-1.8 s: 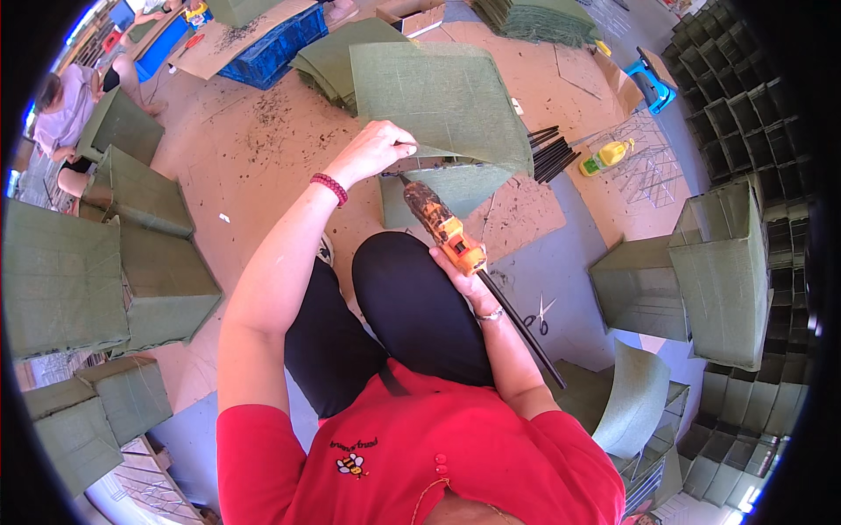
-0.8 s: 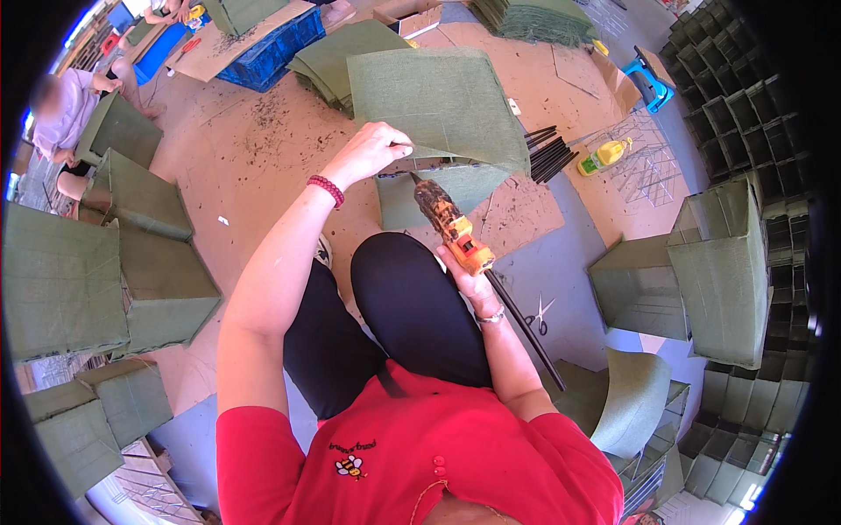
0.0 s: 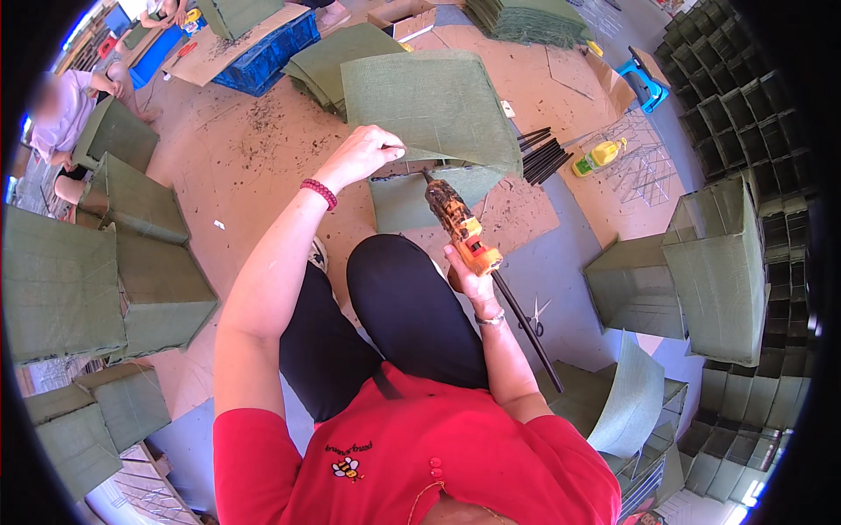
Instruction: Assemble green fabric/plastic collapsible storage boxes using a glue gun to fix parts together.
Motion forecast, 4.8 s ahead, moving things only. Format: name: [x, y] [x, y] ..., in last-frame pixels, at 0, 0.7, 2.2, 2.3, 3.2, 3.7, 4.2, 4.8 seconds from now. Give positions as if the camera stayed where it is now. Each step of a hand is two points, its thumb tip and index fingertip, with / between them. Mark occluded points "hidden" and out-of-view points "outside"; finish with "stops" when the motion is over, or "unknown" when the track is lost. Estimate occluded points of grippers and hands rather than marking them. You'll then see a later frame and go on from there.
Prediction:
orange hot glue gun with black glue stick: [461, 228] [475, 228] [504, 225] [508, 225] [529, 221] [541, 220] stops
green fabric-covered wire-frame box: [428, 135] [429, 133] [427, 135] [427, 133] [414, 140] [406, 144] stops
left hand: [399, 153]/[398, 151] [399, 153]/[398, 149] [397, 149]/[396, 145] [397, 149]/[395, 146] [404, 130]/[401, 131] [409, 125]/[411, 125] stops
right hand: [443, 253]/[448, 250] [452, 249]/[457, 247] [483, 239]/[487, 239] [486, 239]/[490, 238] [507, 231]/[513, 233] [524, 225]/[525, 230] stops

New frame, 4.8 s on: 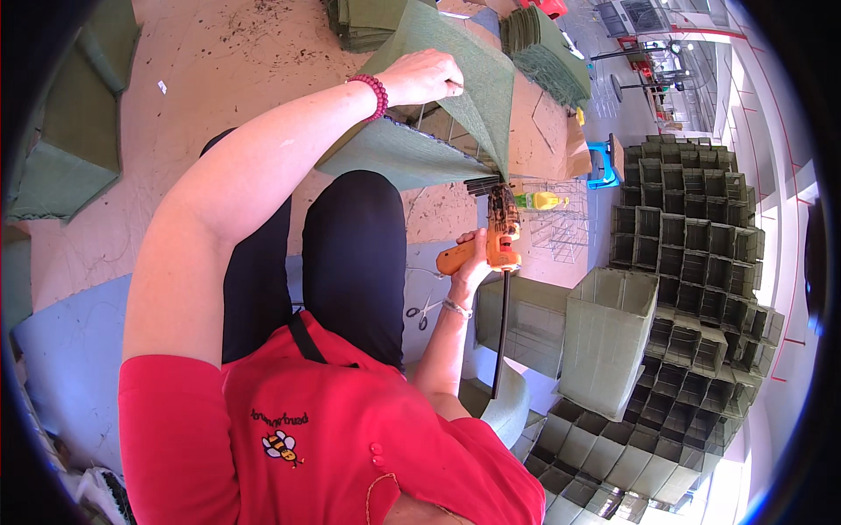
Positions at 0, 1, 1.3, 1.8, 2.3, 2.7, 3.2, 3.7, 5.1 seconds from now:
left hand: [456, 91]/[452, 88] [424, 103]/[428, 99] [430, 96]/[434, 92] [454, 85]/[456, 80] [449, 83]/[452, 77] [452, 81]/[454, 76] stops

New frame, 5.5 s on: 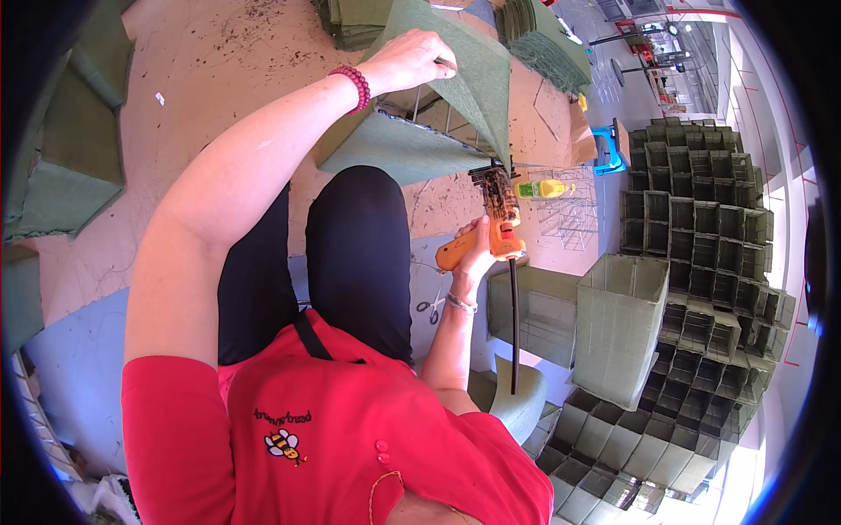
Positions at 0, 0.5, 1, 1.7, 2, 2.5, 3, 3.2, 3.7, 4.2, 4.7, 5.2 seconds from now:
orange hot glue gun with black glue stick: [499, 224] [497, 227] [495, 222] [488, 214] [489, 212] [490, 210] [490, 212] [498, 217] [492, 216] [501, 220] [510, 222] [509, 223]
green fabric-covered wire-frame box: [428, 97] [431, 98] [438, 100] [451, 106] [451, 106] [451, 106] [451, 106] [451, 106] [451, 101] [440, 102] [431, 101] [430, 100]
left hand: [449, 71]/[450, 66] [449, 71]/[450, 67] [433, 89]/[434, 84] [507, 339]/[514, 330] [513, 341]/[514, 323] [515, 340]/[523, 320] [511, 336]/[508, 326] [503, 279]/[503, 274] [380, 123]/[385, 119] [411, 66]/[419, 67] [431, 52]/[436, 50] [435, 51]/[442, 49]
right hand: [485, 218]/[481, 223] [480, 220]/[482, 223] [475, 219]/[480, 221] [466, 215]/[480, 213] [472, 212]/[486, 212] [475, 210]/[486, 211] [469, 213]/[473, 212] [478, 223]/[479, 222] [473, 215]/[472, 216] [487, 217]/[487, 217] [500, 217]/[490, 222] [499, 217]/[491, 223]

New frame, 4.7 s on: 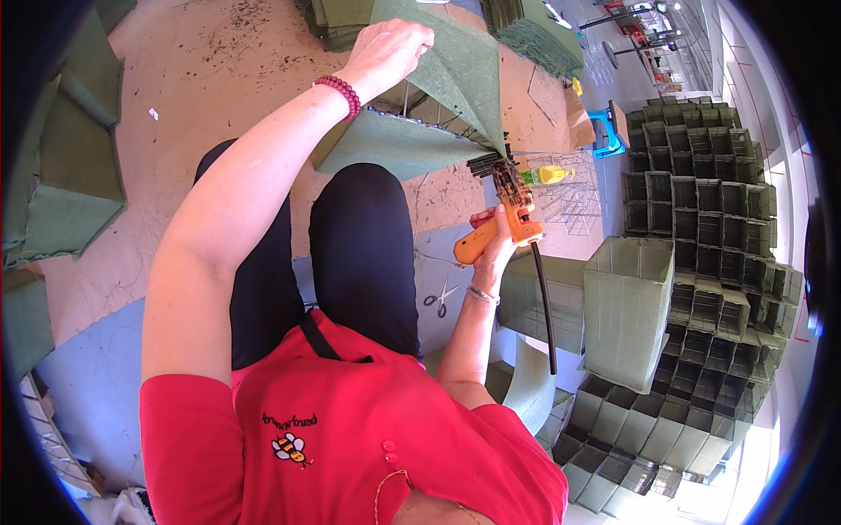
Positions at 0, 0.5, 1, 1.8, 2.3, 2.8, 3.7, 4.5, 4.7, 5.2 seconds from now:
orange hot glue gun with black glue stick: [513, 210] [512, 211] [505, 208] [500, 209] [495, 204] [480, 199] [463, 191] [442, 183] stops
right hand: [502, 206]/[492, 211] [501, 206]/[494, 213] [494, 205]/[487, 210] [487, 206]/[482, 211] [481, 204]/[477, 208] [465, 201]/[462, 207] [446, 197]/[444, 202] [424, 197]/[426, 203] [420, 198]/[422, 200] [417, 198]/[419, 202]

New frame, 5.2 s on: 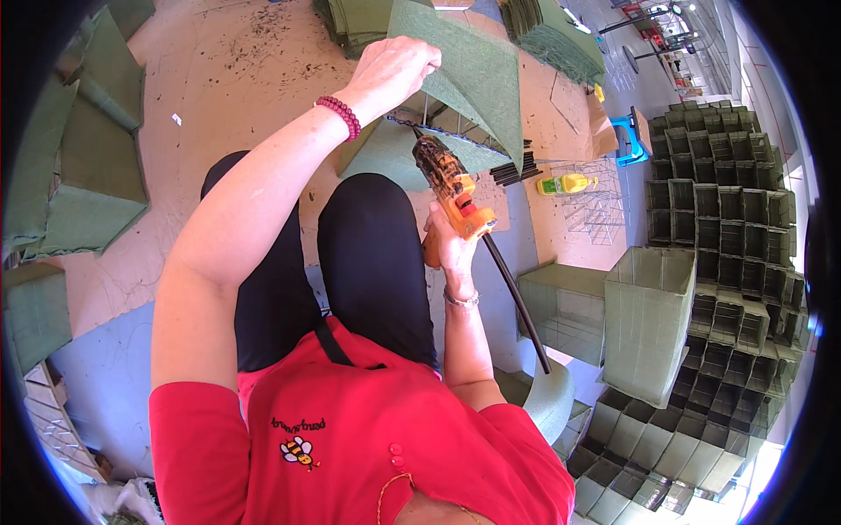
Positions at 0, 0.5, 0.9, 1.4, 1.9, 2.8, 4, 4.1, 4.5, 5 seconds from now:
orange hot glue gun with black glue stick: [452, 189] [448, 188] [436, 183] [429, 183] [426, 180] [475, 245] [512, 235] [504, 217] [482, 193] [512, 194]
right hand: [430, 206]/[432, 210] [426, 205]/[428, 207] [418, 204]/[422, 200] [408, 203]/[417, 201] [404, 200]/[416, 195] [463, 261]/[459, 249] [512, 242]/[505, 228] [508, 226]/[504, 211] [489, 194]/[489, 183] [513, 194]/[509, 182]

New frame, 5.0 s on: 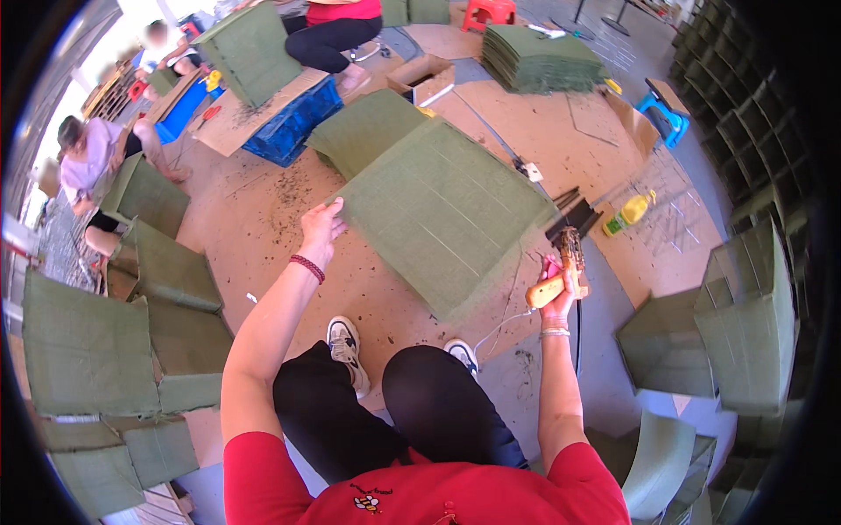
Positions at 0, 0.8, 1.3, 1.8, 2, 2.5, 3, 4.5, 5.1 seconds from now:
orange hot glue gun with black glue stick: [566, 268] [584, 240] [565, 267] [552, 293] [562, 285] [531, 311] [504, 339] [530, 305] [564, 239]
right hand: [567, 268]/[559, 255] [601, 231]/[577, 231] [584, 254]/[561, 256] [567, 283]/[546, 286] [575, 278]/[553, 278] [545, 306]/[527, 306] [517, 337]/[500, 338] [541, 304]/[525, 299] [578, 233]/[562, 232]

